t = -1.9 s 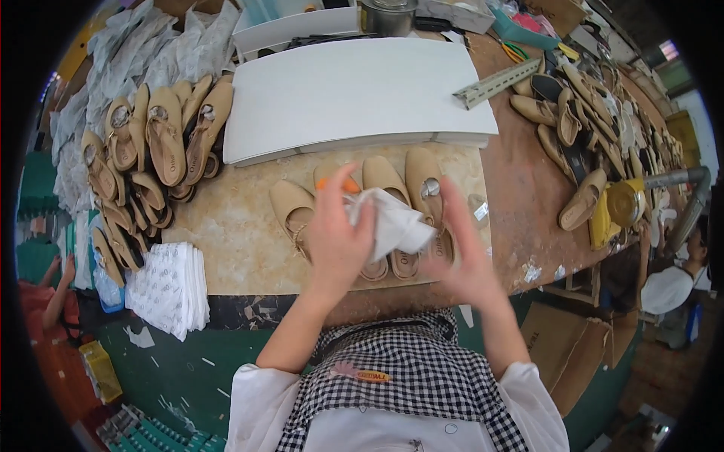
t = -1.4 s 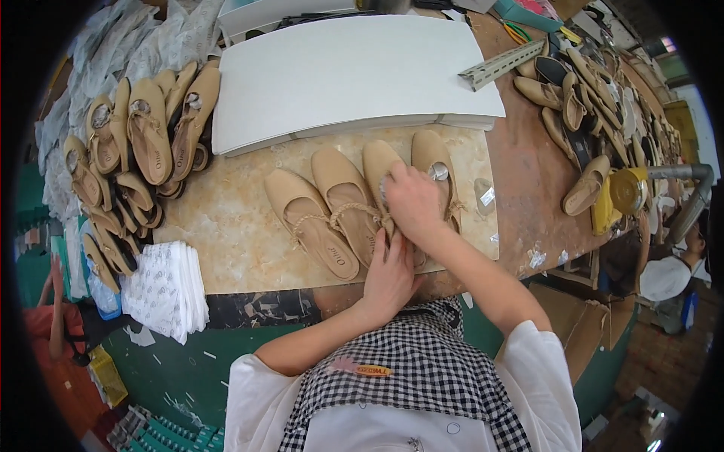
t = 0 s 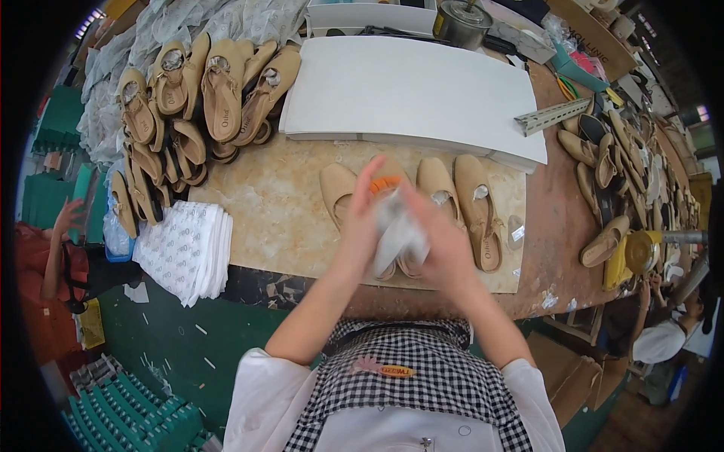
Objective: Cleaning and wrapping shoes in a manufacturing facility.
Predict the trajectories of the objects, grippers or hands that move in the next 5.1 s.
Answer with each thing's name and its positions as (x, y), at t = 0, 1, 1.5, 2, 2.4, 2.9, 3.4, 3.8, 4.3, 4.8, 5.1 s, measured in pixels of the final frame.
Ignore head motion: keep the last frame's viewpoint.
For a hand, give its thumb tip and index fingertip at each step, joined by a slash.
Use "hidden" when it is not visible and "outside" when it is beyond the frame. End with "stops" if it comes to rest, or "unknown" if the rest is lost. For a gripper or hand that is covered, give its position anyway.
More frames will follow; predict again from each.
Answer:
beige mule shoe: (337, 194) (337, 194) (337, 194) (344, 204) (343, 209) (349, 191) (94, 114) (160, 88) hidden hidden hidden
beige mule shoe: (387, 174) (387, 174) (387, 174) (387, 174) (387, 174) (397, 199) (142, 92) (187, 66) hidden hidden hidden
beige mule shoe: (439, 194) (441, 182) (430, 186) (430, 186) (430, 186) (443, 198) (170, 60) (210, 44) hidden hidden hidden
beige mule shoe: (478, 211) (478, 211) (478, 211) (478, 211) (478, 211) (477, 197) (212, 26) hidden hidden hidden hidden
beige mule shoe: hidden hidden hidden hidden hidden hidden hidden hidden hidden (548, 194) (496, 192)
beige mule shoe: hidden hidden hidden hidden hidden hidden hidden hidden hidden (522, 190) (461, 176)
beige mule shoe: (604, 241) (604, 241) (604, 241) (604, 241) (604, 241) (604, 241) (604, 241) (605, 244) (606, 247) (529, 281) (483, 277)
white tissue paper sheet: (439, 198) (439, 181) (433, 182) (433, 182) (433, 182) (435, 178) (181, 36) (212, 44) hidden hidden hidden
white tissue paper sheet: (398, 232) (396, 201) (396, 201) (396, 201) (396, 201) (395, 192) (128, 77) (185, 61) hidden hidden hidden
white tissue paper sheet: (409, 93) (431, 88) (497, 240) (378, 163) (342, 219) (350, 190) (92, 118) hidden hidden hidden hidden
left hand: (395, 196)/(393, 170) (444, 111)/(431, 81) (483, 260)/(474, 253) (385, 235)/(368, 199) (404, 287)/(386, 251) (402, 226)/(377, 182) (130, 116)/(117, 86) (164, 105)/(166, 95) (209, 135)/(207, 116) (492, 255)/(495, 206) (442, 187)/(432, 156)
right hand: (396, 240)/(401, 192) (431, 207)/(432, 183) (493, 228)/(477, 212) (386, 172)/(383, 150) (356, 239)/(342, 212) (469, 228)/(487, 216) (229, 75)/(246, 32) (174, 99)/(184, 73) (596, 216)/(608, 203) (542, 230)/(564, 195) (507, 234)/(516, 180)

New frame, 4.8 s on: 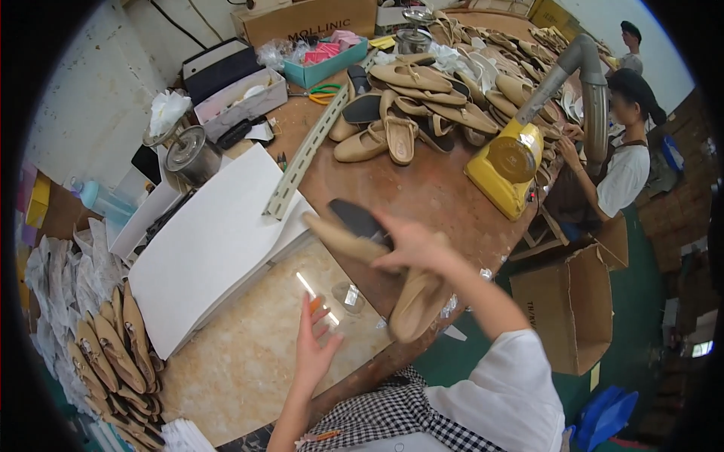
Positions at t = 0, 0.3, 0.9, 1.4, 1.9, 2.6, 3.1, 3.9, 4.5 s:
beige mule shoe: (360, 224) (290, 297) (253, 305) (239, 339) (221, 375) (224, 384) stops
beige mule shoe: (339, 241) (263, 305) (286, 292) (266, 343) (243, 382) (227, 375) stops
beige mule shoe: (416, 303) (364, 342) (364, 342) (364, 342) (356, 336) (305, 343) (258, 347) stops
beige mule shoe: (399, 133) (399, 133) (391, 137) (380, 296) (369, 316) (323, 312) (287, 308) (296, 290) (246, 348)
white tissue paper sheet: (215, 249) (215, 249) (215, 249) (215, 249) (215, 249) (300, 293) (347, 332) (335, 281) hidden
white tissue paper sheet: hidden hidden hidden hidden hidden (213, 253) (213, 253) (213, 253) (332, 354)
left hand: (341, 334)/(312, 294) (254, 328)/(234, 310) (290, 340)/(262, 323) (271, 360)/(248, 348) (270, 378)/(233, 369) (323, 369)/(315, 361) (311, 337)/(308, 308) (346, 331)/(322, 301) (337, 401)/(326, 394)
right hand: (376, 264)/(374, 209) (306, 336)/(294, 272) (407, 141)/(408, 139) (422, 300)/(429, 280) (376, 344)/(388, 334) (348, 333)/(349, 293) (335, 350)/(322, 320) (330, 285)/(319, 260) (343, 339)/(325, 330)

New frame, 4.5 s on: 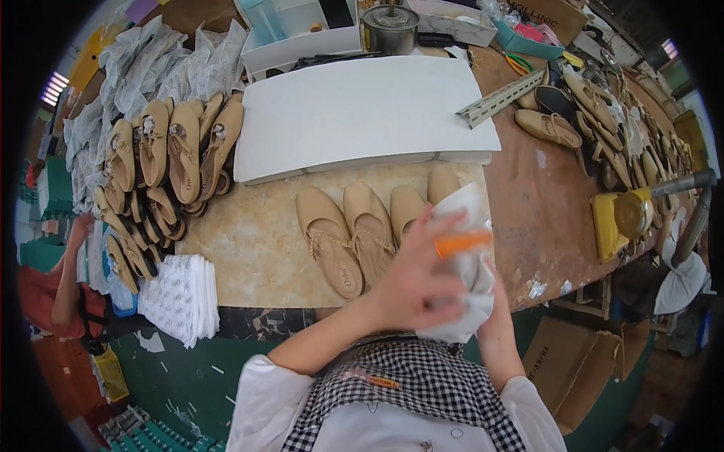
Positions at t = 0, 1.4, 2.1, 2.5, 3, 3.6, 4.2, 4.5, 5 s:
beige mule shoe: (329, 242) (329, 242) (329, 242) (329, 242) (329, 242) (329, 242) (329, 242) (329, 242) (318, 226)
white tissue paper sheet: (464, 266) (411, 213) stops
white tissue paper sheet: (364, 113) (353, 117) (365, 275) (369, 229) (366, 220) stops
white tissue paper sheet: hidden hidden (358, 115) (358, 115) (358, 115) (358, 115) (428, 255) (342, 278) (318, 235)
left hand: (464, 311)/(462, 297) (352, 121)/(341, 96) (345, 224)/(352, 207) (415, 302)/(401, 271) (405, 303)/(390, 249) (359, 120)/(375, 100) (412, 285)/(407, 279) (329, 244)/(324, 218) (384, 306)/(359, 272)
right hand: (480, 257)/(454, 243) (455, 248)/(456, 229) (381, 261)/(381, 216) (376, 234)/(371, 217) (376, 217)/(382, 187) (410, 247)/(391, 217) (431, 246)/(411, 240) (344, 284)/(346, 225) (329, 245)/(318, 225)

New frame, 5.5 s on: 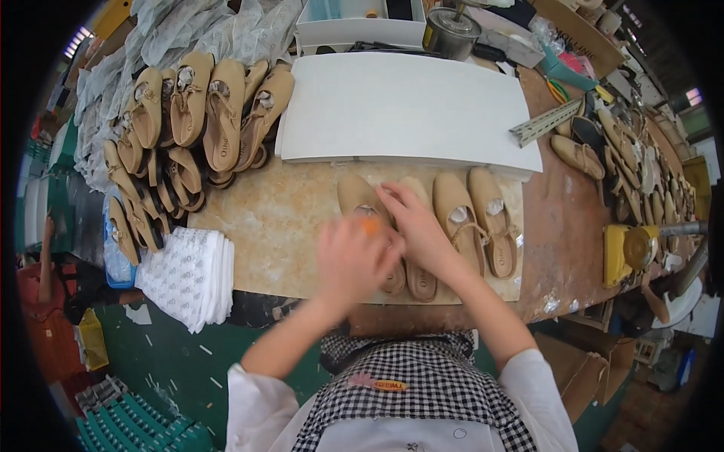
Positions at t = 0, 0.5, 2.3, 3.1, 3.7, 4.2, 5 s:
beige mule shoe: (364, 212) (377, 238) hidden hidden hidden hidden hidden
beige mule shoe: (577, 156) (577, 156) (577, 156) (514, 224) (374, 243) (329, 242) (329, 242)
beige mule shoe: hidden hidden (646, 153) (633, 143) (378, 239) stops
beige mule shoe: hidden hidden hidden hidden (494, 234) (509, 224) (444, 260)
beige mule shoe: hidden hidden hidden hidden (623, 183) (578, 238) (483, 223)
white tissue paper sheet: (405, 108) (406, 105) (432, 115) (432, 115) (432, 115) (432, 115) (396, 104)
left hand: (397, 261)/(387, 227) (394, 102)/(385, 89) (111, 174)/(102, 161) (540, 242)/(546, 211) (417, 268)/(415, 260) (489, 227)/(490, 200) (391, 108)/(381, 66)
right hand: (385, 220)/(382, 185) (485, 254)/(487, 233) (559, 195)/(554, 180) (608, 172)/(617, 162) (578, 203)/(586, 191) (560, 258)/(565, 248) (470, 261)/(478, 246)

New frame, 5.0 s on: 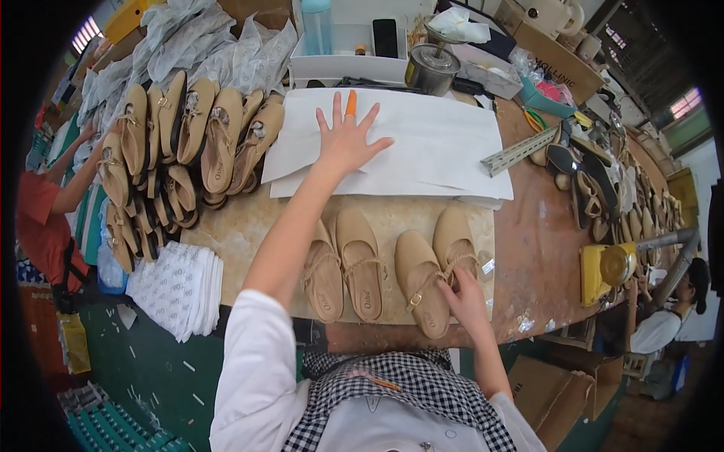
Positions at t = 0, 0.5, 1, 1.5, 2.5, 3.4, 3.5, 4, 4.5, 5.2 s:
beige mule shoe: (422, 282) (424, 271) (427, 255) (427, 255) (427, 255) (411, 258) (417, 270) (407, 269) stops
white tissue paper sheet: (385, 141) (451, 271) (450, 295) (449, 269) hidden (458, 246) stops
white tissue paper sheet: hidden (403, 146) (403, 146) (403, 146) (470, 271) (408, 279) (418, 278) (416, 267) stops
white tissue paper sheet: hidden hidden hidden hidden (396, 145) (396, 145) (396, 145) (390, 146) (419, 351) (361, 261)
left hand: (379, 145)/(373, 107) (451, 302)/(449, 285) (466, 284)/(471, 248) (454, 331)/(455, 296) (467, 292)/(464, 287) (413, 341)/(415, 312) (415, 344)/(417, 313) (394, 148)/(387, 121) (416, 324)/(419, 317) (402, 329)/(385, 292)
right hand: (445, 284)/(453, 270) (463, 280)/(442, 267) (468, 309)/(498, 270) (458, 276)/(454, 254) (500, 279)/(485, 263) (418, 274)/(409, 252) (424, 284)/(422, 257) (453, 276)/(455, 255) (407, 306)/(398, 289) (373, 262)/(363, 242)

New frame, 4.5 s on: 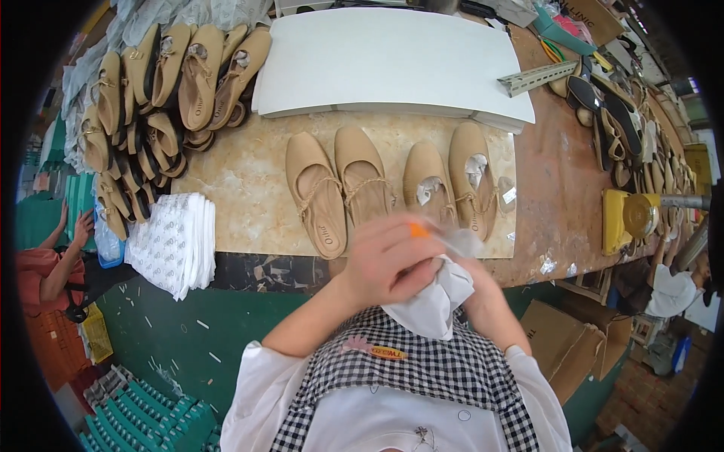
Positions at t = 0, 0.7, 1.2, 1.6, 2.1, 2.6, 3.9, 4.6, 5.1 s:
beige mule shoe: (316, 194) (316, 194) (316, 194) (316, 194) (316, 194) (312, 184) (292, 184) stops
beige mule shoe: (364, 181) (358, 181) (357, 176) (374, 160) stops
white tissue paper sheet: (433, 294) (363, 189) (359, 180) (379, 153) (379, 153) (379, 153) (379, 153) hidden hidden
white tissue paper sheet: (390, 61) (390, 61) (390, 61) (387, 61) (402, 228) (328, 190) (293, 183) hidden hidden
white printed shoe bag: (172, 243) (172, 243) (172, 243) (172, 243) (172, 243) (172, 243) (180, 236) (146, 254) (97, 322)
left hand: (430, 260)/(433, 252) (414, 266)/(393, 224) (400, 261)/(386, 223) (399, 65)/(389, 44) (374, 222)/(369, 207) (381, 243)/(354, 213) (215, 247)/(204, 239) (167, 281)/(156, 265) (101, 325)/(108, 315)
right hand: (418, 239)/(407, 219) (377, 189)/(365, 168) (365, 171)/(367, 139) (453, 199)/(455, 168) (398, 220)/(392, 171) (336, 187)/(322, 172) (219, 217)/(215, 201) (157, 251)/(176, 256) (85, 295)/(87, 294)

